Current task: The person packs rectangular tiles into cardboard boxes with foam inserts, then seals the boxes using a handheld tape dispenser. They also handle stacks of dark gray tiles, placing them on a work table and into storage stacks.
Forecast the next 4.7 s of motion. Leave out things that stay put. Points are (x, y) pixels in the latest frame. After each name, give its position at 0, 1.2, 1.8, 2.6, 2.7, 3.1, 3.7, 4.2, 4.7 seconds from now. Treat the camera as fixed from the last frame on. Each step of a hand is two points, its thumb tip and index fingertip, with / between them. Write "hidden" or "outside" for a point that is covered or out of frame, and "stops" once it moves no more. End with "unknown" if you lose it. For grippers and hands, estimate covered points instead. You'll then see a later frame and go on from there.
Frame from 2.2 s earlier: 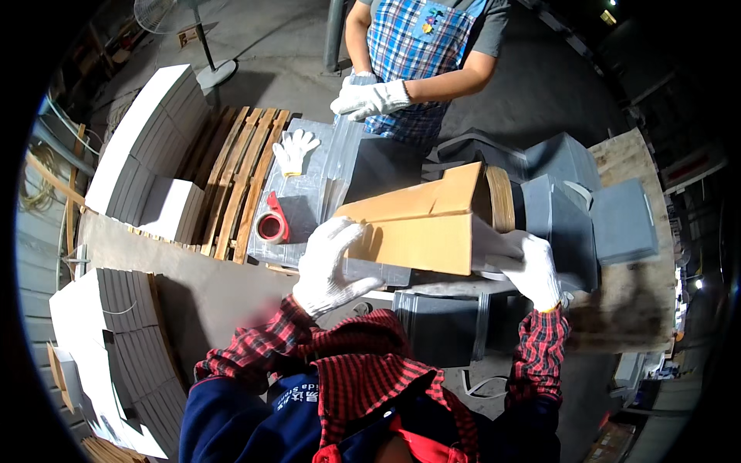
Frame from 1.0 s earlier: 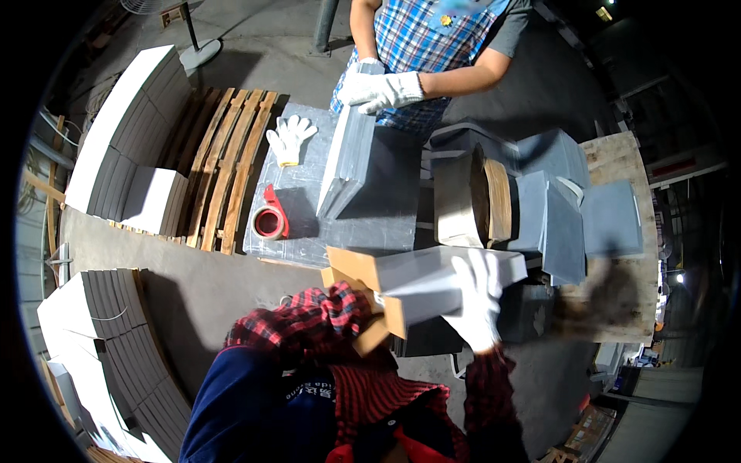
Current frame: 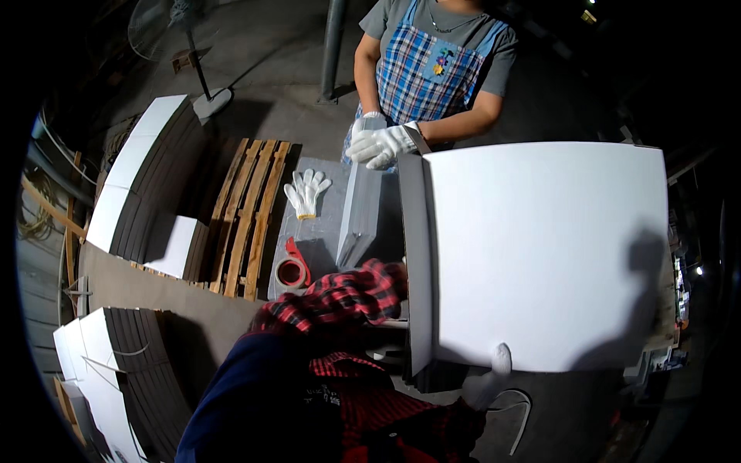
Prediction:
white cardboard box: (535, 257) (417, 173) (427, 126) (399, 71) (392, 73) (374, 98) (361, 78) (347, 136) (351, 145)
left hand: (443, 254)/(462, 251) (377, 112)/(378, 116) (383, 96)/(384, 96) (394, 30)/(414, 23) (384, 29)/(400, 20) (380, 66)/(382, 66) (371, 77)/(371, 80) (378, 136)/(379, 135) (359, 125)/(368, 107)
right hand: (487, 354)/(496, 340) (360, 283)/(375, 279) (345, 194)/(367, 192) (353, 170)/(393, 189) (345, 163)/(387, 182) (343, 192)/(376, 207) (356, 135)/(407, 127) (355, 170)/(377, 167) (366, 180)/(385, 180)

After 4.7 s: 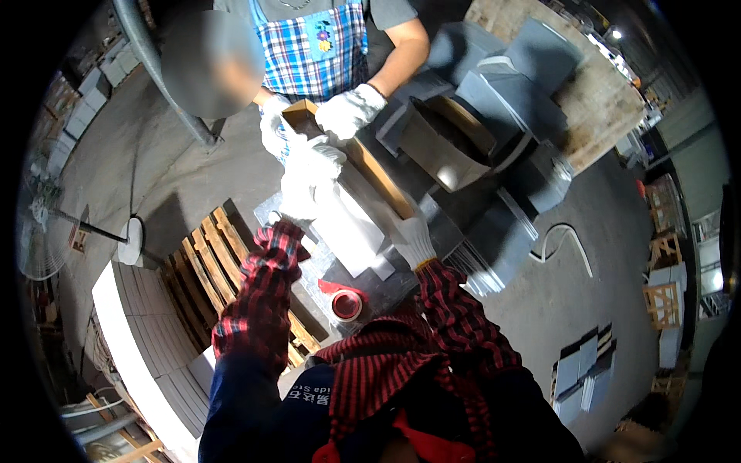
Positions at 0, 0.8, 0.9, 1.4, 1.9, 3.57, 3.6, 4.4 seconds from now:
white cardboard box: (347, 197) (356, 204) (356, 202) (357, 201) (357, 187) (346, 213) stops
red tape dispenser: (345, 301) (345, 301) (345, 301) (345, 301) (345, 301) (398, 304) (401, 307) (435, 320)
left hand: (320, 166)/(314, 142) (314, 180)/(302, 172) (303, 184)/(302, 173) (341, 172)/(308, 162) (346, 183)/(316, 179) (331, 323)/(348, 323) (339, 329)/(351, 321) (403, 357)/(403, 351)
right hand: (376, 209)/(384, 193) (407, 240)/(397, 206) (407, 237)/(401, 204) (424, 250)/(398, 208) (385, 253)/(387, 201) (396, 323)/(392, 298) (401, 326)/(398, 299) (456, 346)/(461, 320)

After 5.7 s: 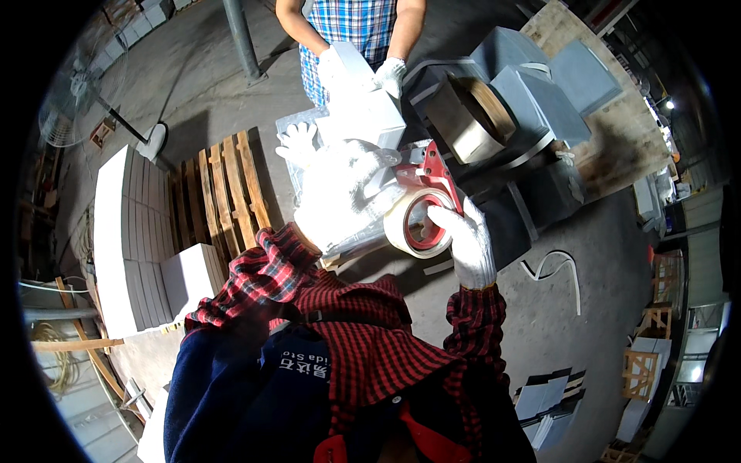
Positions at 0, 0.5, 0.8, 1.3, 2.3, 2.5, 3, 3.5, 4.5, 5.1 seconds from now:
white cardboard box: (362, 106) (362, 106) (362, 106) (362, 106) (362, 106) (362, 106) (362, 106) (362, 106) (362, 106) (342, 59)
red tape dispenser: (424, 206) (425, 220) (436, 219) (379, 130) (358, 74) (357, 72) (344, 67) (327, 45) (328, 38) (365, 71)
left hand: (388, 194)/(388, 163) (379, 191)/(388, 164) (359, 194)/(381, 175) (363, 123)/(371, 105) (303, 53)/(309, 50) (304, 56)/(311, 56) (310, 49)/(312, 46) (302, 21)/(305, 16) (319, 50)/(326, 43) (320, 47)/(331, 37)
right hand: (436, 210)/(431, 192) (437, 225)/(436, 194) (448, 236)/(450, 189) (396, 145)/(390, 137) (379, 113)/(388, 73) (379, 110)/(387, 71) (361, 104)/(371, 67) (346, 76)/(351, 44) (339, 68)/(349, 41) (378, 112)/(388, 79)

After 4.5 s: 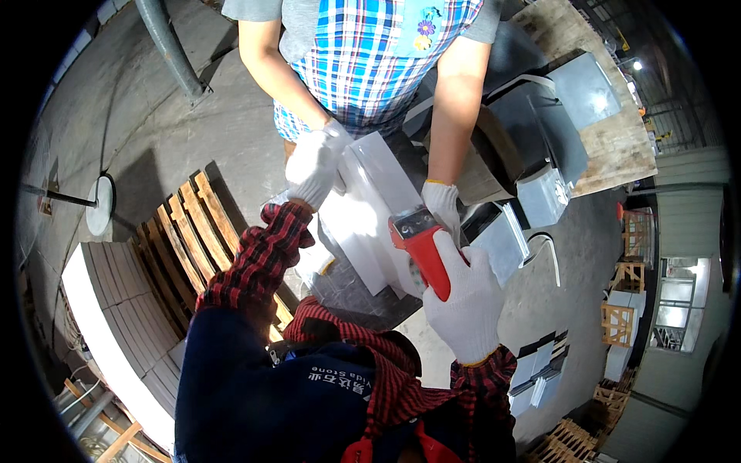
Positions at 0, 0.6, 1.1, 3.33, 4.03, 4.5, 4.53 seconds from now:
white cardboard box: (373, 206) (417, 236) (450, 272) (496, 240) (393, 251) (371, 245) (383, 241)
red tape dispenser: (421, 249) (462, 304) (471, 337) (463, 253) stops
left hand: (337, 154)/(346, 137) (371, 204)/(391, 188) (456, 259)/(497, 266) (499, 271)/(511, 236) (438, 320)/(376, 297) (325, 299)/(331, 293) (331, 297)/(339, 291)
right hand: (433, 286)/(447, 235) (483, 345)/(500, 311) (494, 371)/(508, 347) (462, 286)/(451, 305) (426, 264)/(409, 257) (443, 291)/(441, 280) (448, 294)/(447, 281)

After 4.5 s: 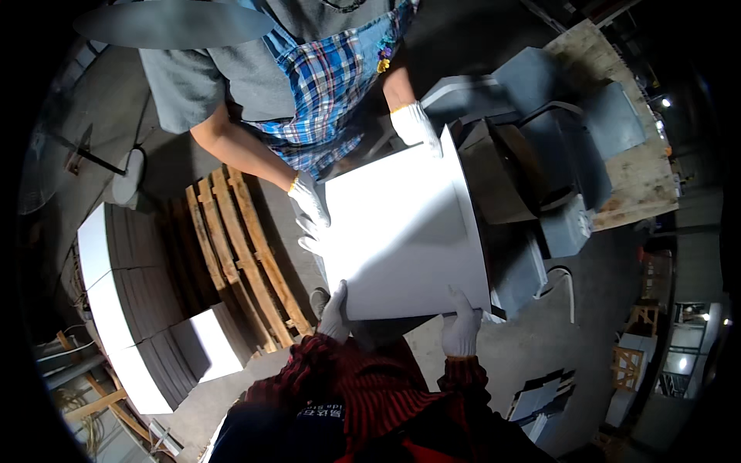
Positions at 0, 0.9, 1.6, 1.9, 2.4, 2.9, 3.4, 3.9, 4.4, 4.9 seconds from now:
white cardboard box: (399, 234) (427, 223) (439, 227) (469, 240) (460, 229) (453, 215) (452, 191) (479, 226) (496, 238) (496, 240)
red tape dispenser: (477, 267) (477, 267) (477, 267) (477, 267) (477, 267) (477, 267) (477, 267) (477, 267) (474, 269) (489, 314)
left hand: (341, 283)/(350, 281) (346, 231)/(332, 219) (375, 244)/(355, 226) (463, 252)/(447, 207) (456, 223)/(447, 195) (467, 244)/(471, 221) (479, 277)/(484, 265) (483, 273)/(492, 265) (501, 272)/(509, 268) (506, 271)/(507, 265)
right hand: (456, 291)/(456, 280) (449, 326)/(463, 296) (459, 299)/(465, 284) (463, 302)/(468, 287) (469, 286)/(484, 257) (445, 291)/(464, 258) (437, 285)/(447, 273) (494, 297)/(500, 283) (491, 278)/(497, 277) (506, 331)/(505, 317)

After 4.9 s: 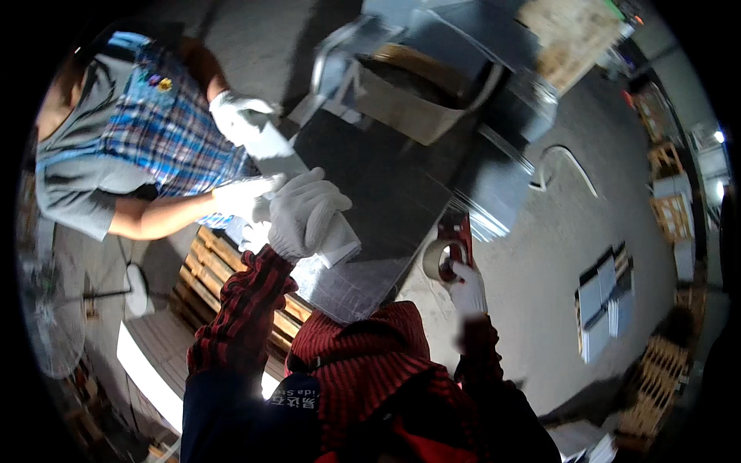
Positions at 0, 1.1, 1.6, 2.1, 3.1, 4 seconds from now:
white cardboard box: (299, 191) (238, 198) (238, 198) (238, 198) (238, 198) (287, 217)
red tape dispenser: (449, 249) (411, 246) (374, 288) (274, 207) (329, 261) (362, 305)
left hand: (338, 211)/(341, 204) (324, 210)/(359, 227) (225, 164)/(244, 162) (225, 115)/(224, 117) (224, 168)/(233, 131) (298, 232)/(326, 196)
right hand: (455, 263)/(452, 247) (416, 275)/(423, 237) (370, 314)/(372, 271) (271, 236)/(258, 190) (330, 299)/(317, 248) (364, 331)/(358, 293)

